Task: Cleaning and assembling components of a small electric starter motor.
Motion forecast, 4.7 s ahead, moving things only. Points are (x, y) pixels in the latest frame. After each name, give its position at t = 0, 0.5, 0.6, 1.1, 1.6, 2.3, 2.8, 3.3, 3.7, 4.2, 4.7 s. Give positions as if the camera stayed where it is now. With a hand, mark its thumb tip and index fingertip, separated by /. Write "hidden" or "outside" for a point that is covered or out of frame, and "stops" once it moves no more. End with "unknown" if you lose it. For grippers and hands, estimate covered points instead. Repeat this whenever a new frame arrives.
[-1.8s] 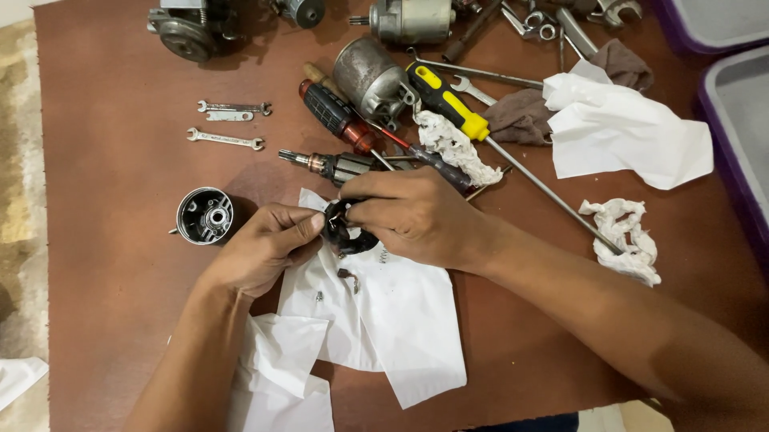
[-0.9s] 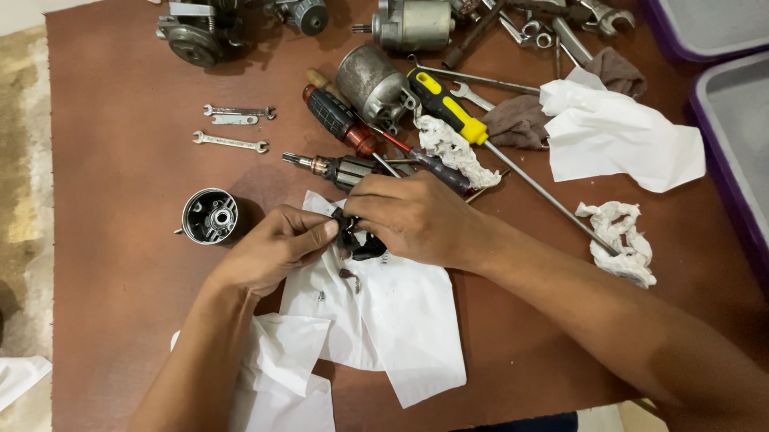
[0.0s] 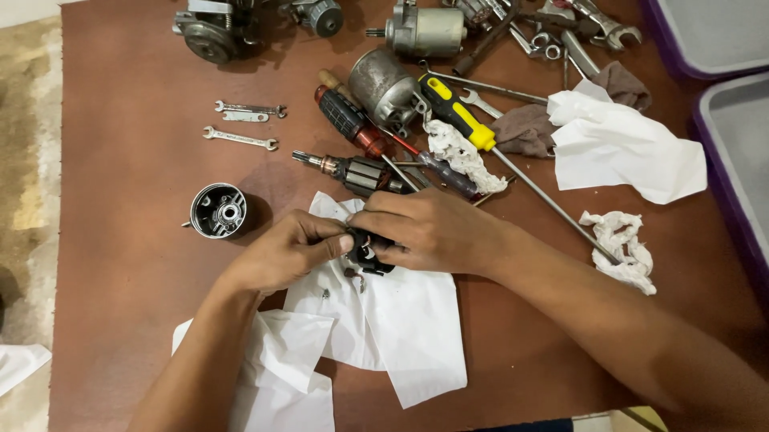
black round brush holder: (369, 251) (369, 249) (368, 247) (366, 233) (369, 230) (366, 239) stops
left hand: (352, 245)/(359, 259) (354, 252)/(359, 260) (354, 249)/(361, 258) (343, 215)/(347, 242) (350, 226)/(346, 249) (347, 228)/(350, 250) (353, 233)/(354, 254) (348, 230)/(349, 253) (349, 228)/(349, 253) (348, 224)/(355, 241) (348, 227)/(353, 237)
right hand: (378, 252)/(356, 223) (376, 255)/(352, 213) (375, 251)/(352, 217) (370, 228)/(357, 203) (377, 231)/(346, 185) (370, 235)/(343, 208) (374, 237)/(351, 216) stops

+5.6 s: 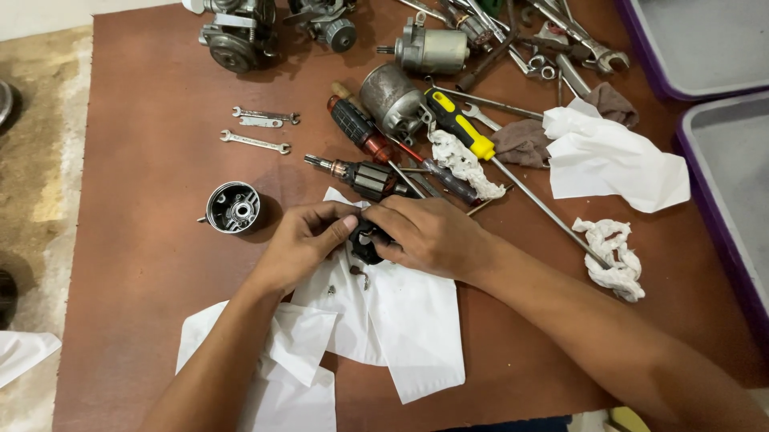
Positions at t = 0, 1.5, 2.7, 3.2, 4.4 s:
right hand: (376, 243)/(372, 213) (381, 235)/(363, 205) (383, 236)/(366, 197) (380, 235)/(367, 193) (369, 239)/(357, 206)

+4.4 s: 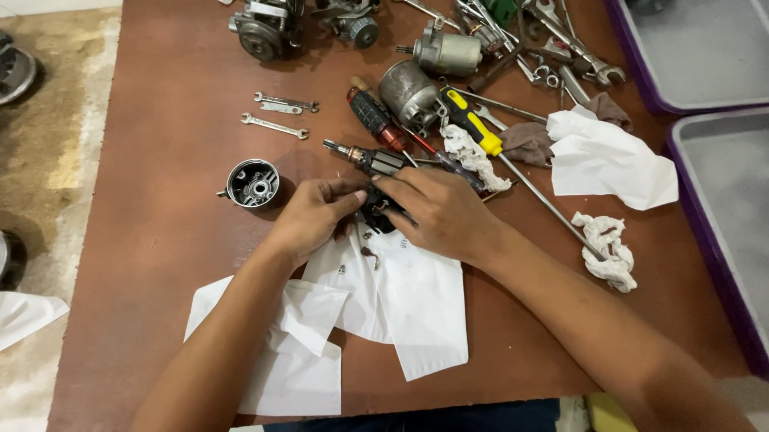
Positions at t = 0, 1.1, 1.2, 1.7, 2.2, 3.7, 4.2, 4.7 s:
left hand: (366, 197)/(374, 191) (370, 202)/(380, 196) (369, 203)/(379, 196) (365, 198)/(373, 202) (366, 203)/(376, 205) (370, 209)/(381, 212) (371, 202)/(384, 179) (368, 197)/(381, 187)
right hand: (385, 215)/(378, 182) (391, 206)/(380, 183) (391, 206)/(381, 181) (390, 207)/(379, 186) (390, 211)/(386, 192) (389, 212)/(393, 193) (389, 213)/(386, 192) (395, 210)/(394, 199)

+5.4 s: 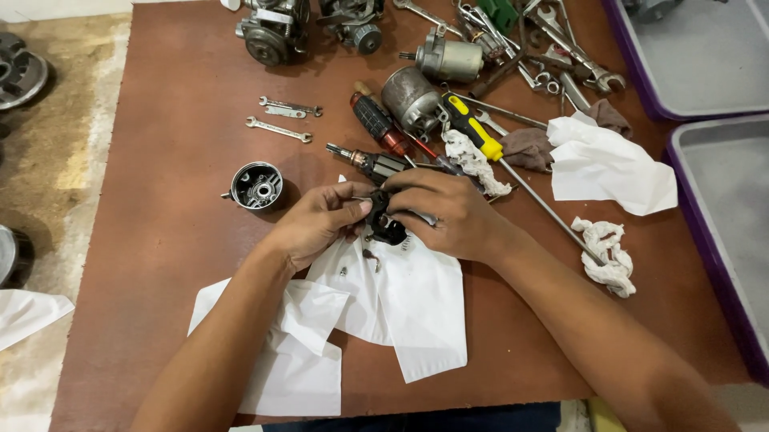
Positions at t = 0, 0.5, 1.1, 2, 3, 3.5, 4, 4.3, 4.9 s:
small coil spring: (405, 245) (405, 245) (405, 245) (405, 245) (405, 245) (405, 245) (405, 245) (404, 237) (402, 220)
left hand: (370, 205)/(383, 198) (371, 206)/(383, 201) (368, 203)/(380, 197) (375, 207)/(382, 198) (371, 207)/(385, 210) (370, 206)/(385, 208) (366, 198)/(386, 197) (371, 197)/(392, 190) (360, 188)/(381, 176)
right hand: (397, 221)/(392, 206) (396, 217)/(392, 202) (397, 217)/(391, 204) (397, 220)/(393, 207) (439, 224)/(433, 212) (443, 231)/(441, 221) (420, 245)/(416, 232) (417, 249)/(418, 243) (410, 227)/(412, 212)

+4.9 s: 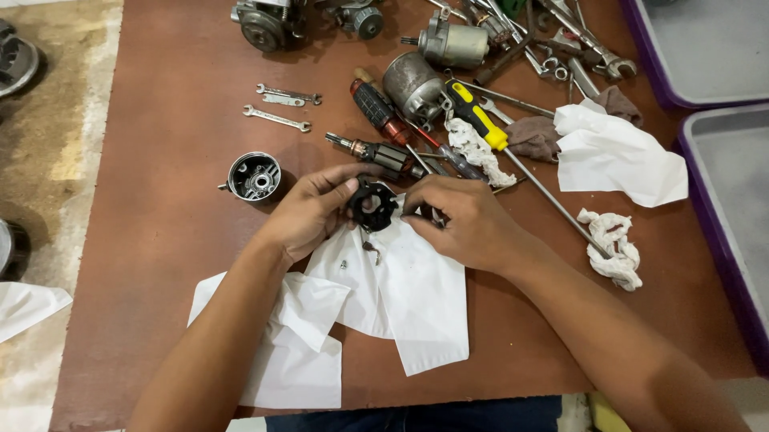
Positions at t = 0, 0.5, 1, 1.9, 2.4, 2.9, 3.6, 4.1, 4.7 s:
black round brush holder: (373, 205) (358, 185) (369, 190) (368, 189) (369, 191) (371, 191) (370, 196) stops
left hand: (357, 182)/(379, 169) (336, 165)/(358, 155) (349, 171)/(371, 159) (349, 173)/(368, 154) (351, 175)/(371, 158) (354, 176)/(373, 158) (350, 175)/(369, 156) (352, 175)/(373, 159) (350, 177)/(373, 163)
right hand: (408, 222)/(410, 207) (402, 238)/(404, 222) (384, 232)/(380, 203) (403, 231)/(401, 211) (380, 205)/(382, 194) (386, 210)/(380, 197) (382, 222)/(373, 194) (379, 226)/(376, 200) (376, 230)/(370, 201)

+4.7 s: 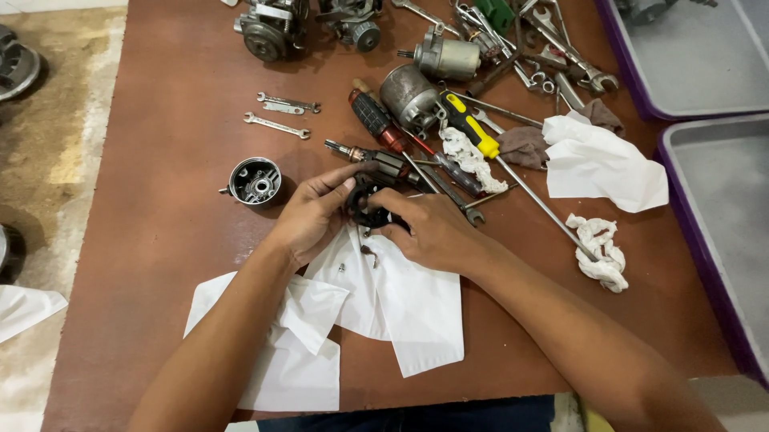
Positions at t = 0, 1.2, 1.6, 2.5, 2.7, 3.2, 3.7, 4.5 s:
carbon brush with copper wire: (369, 253) (369, 253) (369, 253) (369, 253) (369, 253) (369, 253) (393, 244) (418, 212)
left hand: (352, 181)/(374, 167) (367, 187)/(386, 182) (366, 187)/(388, 179) (368, 188)/(385, 174) (368, 189)/(386, 175) (372, 187)/(386, 173) (368, 188)/(382, 173) (366, 186)/(380, 173)
right hand: (377, 232)/(372, 204) (386, 239)/(381, 208) (390, 234)/(388, 204) (396, 228)/(396, 193) (397, 230)/(393, 194) (387, 270)/(397, 250) (403, 247)/(407, 239) (427, 207)/(434, 205)

